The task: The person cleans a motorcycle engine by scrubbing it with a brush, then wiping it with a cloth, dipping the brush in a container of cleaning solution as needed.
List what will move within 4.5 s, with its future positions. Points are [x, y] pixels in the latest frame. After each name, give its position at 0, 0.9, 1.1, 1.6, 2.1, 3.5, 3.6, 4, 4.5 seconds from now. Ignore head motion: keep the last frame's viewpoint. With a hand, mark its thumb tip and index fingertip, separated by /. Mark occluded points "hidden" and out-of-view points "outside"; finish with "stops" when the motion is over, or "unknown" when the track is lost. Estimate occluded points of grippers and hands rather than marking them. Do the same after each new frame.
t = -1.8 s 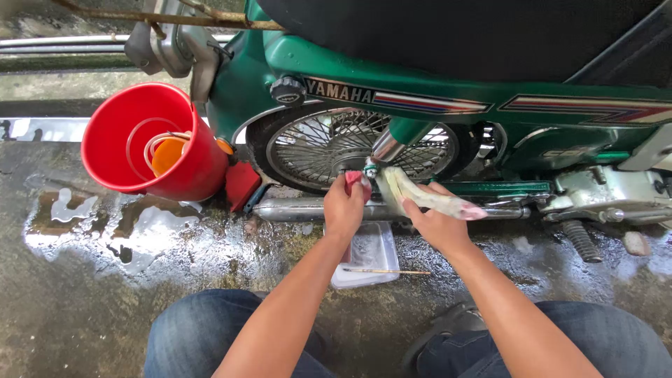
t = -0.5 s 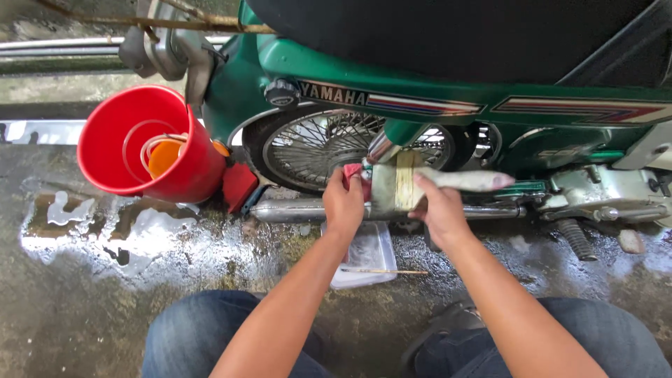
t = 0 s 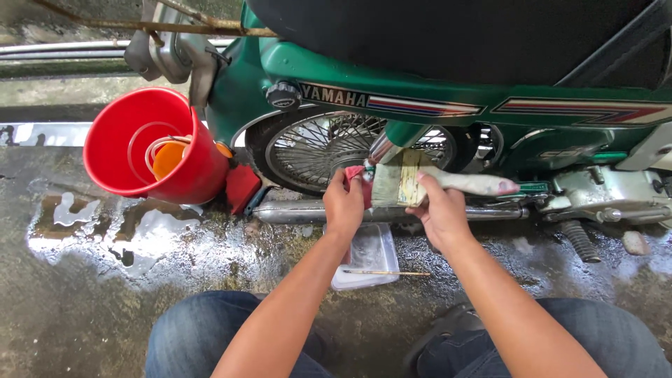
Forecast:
wide paintbrush with pale handle: [433, 184] [427, 195] [428, 191] [409, 215] [397, 214] stops
right hand: [421, 170]/[423, 172] [415, 186]/[427, 163] [418, 182]/[432, 163] [391, 206]/[381, 187] [391, 206]/[370, 186] [394, 206]/[380, 185] [388, 210]/[374, 188] [388, 206]/[370, 184] [389, 204]/[374, 182]

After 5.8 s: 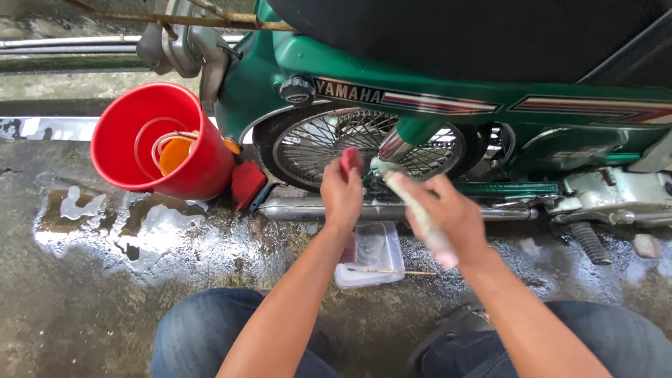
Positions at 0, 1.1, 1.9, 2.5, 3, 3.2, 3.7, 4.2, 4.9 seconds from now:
small pink sponge: [352, 161] [366, 170] [364, 171] [363, 174] [364, 171] [364, 169] [365, 166] [366, 170] [363, 173]
left hand: [354, 169]/[350, 161] [362, 177]/[366, 172] [355, 181]/[365, 175] [354, 190]/[362, 185] [354, 193]/[361, 179] [354, 179]/[364, 170] [359, 172]/[366, 164] [355, 175]/[367, 168] [352, 190]/[362, 179]

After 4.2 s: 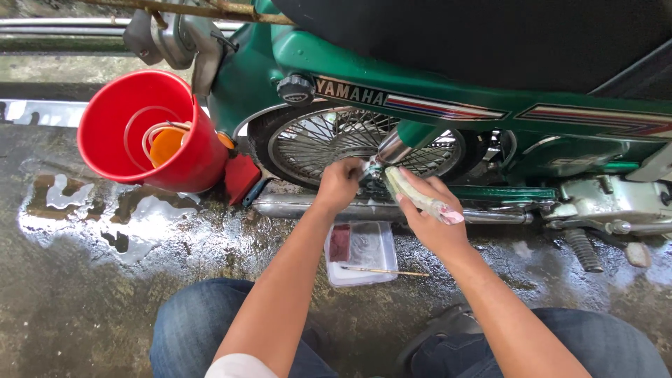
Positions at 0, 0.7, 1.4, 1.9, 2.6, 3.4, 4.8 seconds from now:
small pink sponge: [364, 168] [361, 171] [358, 173] [360, 171] [367, 156] [367, 166] [373, 156]
left hand: [353, 172]/[365, 166] [349, 187]/[360, 177] [354, 179]/[357, 172] [361, 177]/[362, 173] [372, 170]/[369, 163] [368, 179]/[366, 176] [385, 169]/[371, 161]

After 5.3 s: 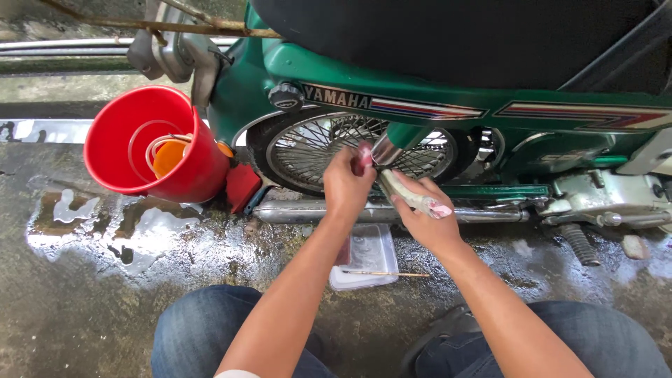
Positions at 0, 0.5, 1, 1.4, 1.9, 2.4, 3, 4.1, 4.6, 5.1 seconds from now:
small pink sponge: [363, 156] [365, 157] [371, 167] [370, 167] [360, 174] [360, 173] [353, 182] [358, 178] [361, 189] [357, 190]
left hand: [370, 168]/[360, 162] [366, 173]/[362, 167] [368, 182]/[364, 173] [368, 182]/[366, 174] [358, 187]/[355, 179] [358, 185]/[355, 181] [351, 192]/[351, 186] [360, 190]/[357, 183] [365, 201]/[358, 199] [360, 199]/[354, 196]

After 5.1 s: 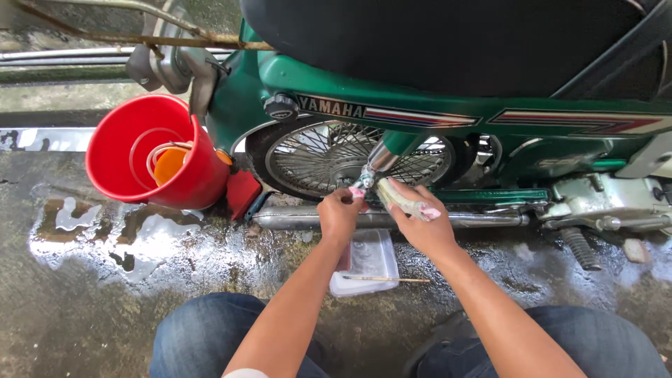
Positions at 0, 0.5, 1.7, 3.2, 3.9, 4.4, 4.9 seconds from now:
wide paintbrush with pale handle: [403, 200] [399, 204] [387, 218] [383, 227] [383, 214] [388, 223] [382, 221]
small pink sponge: [356, 193] [347, 188] stops
left hand: [359, 202]/[353, 199] [352, 197]/[345, 198] [342, 200]/[340, 196] [337, 200]/[337, 195] [343, 197]/[342, 196] [344, 200]/[342, 194] [338, 202]/[339, 195]
right hand: [392, 210]/[389, 183] [389, 215]/[390, 190] [388, 231]/[382, 205] [389, 242]/[376, 213] [383, 226]/[380, 205] [387, 229]/[381, 206] [378, 230]/[372, 209]

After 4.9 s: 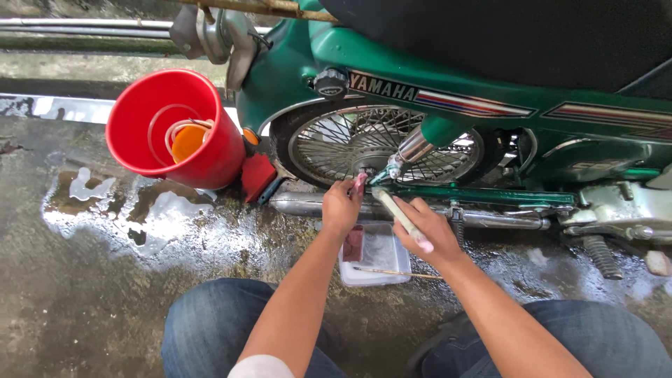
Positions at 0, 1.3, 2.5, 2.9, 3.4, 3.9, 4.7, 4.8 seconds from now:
wide paintbrush with pale handle: [400, 215] [378, 211] [379, 208] [382, 212] [398, 216] [402, 211] [401, 210] [400, 205]
small pink sponge: [360, 183] [338, 182] [346, 180] [345, 176] [359, 184] [360, 185] [366, 188] [367, 190]
left hand: [354, 194]/[354, 187] [340, 188]/[335, 189] [347, 188]/[343, 189] [342, 188]/[341, 183] [356, 196]/[354, 192] [361, 198]/[358, 190] [369, 194]/[364, 196] [368, 196]/[365, 197]
right hand: [396, 225]/[391, 202] [373, 221]/[370, 195] [377, 223]/[381, 211] [381, 226]/[379, 203] [406, 229]/[397, 199] [403, 225]/[402, 204] [397, 222]/[400, 206] [401, 222]/[406, 216]

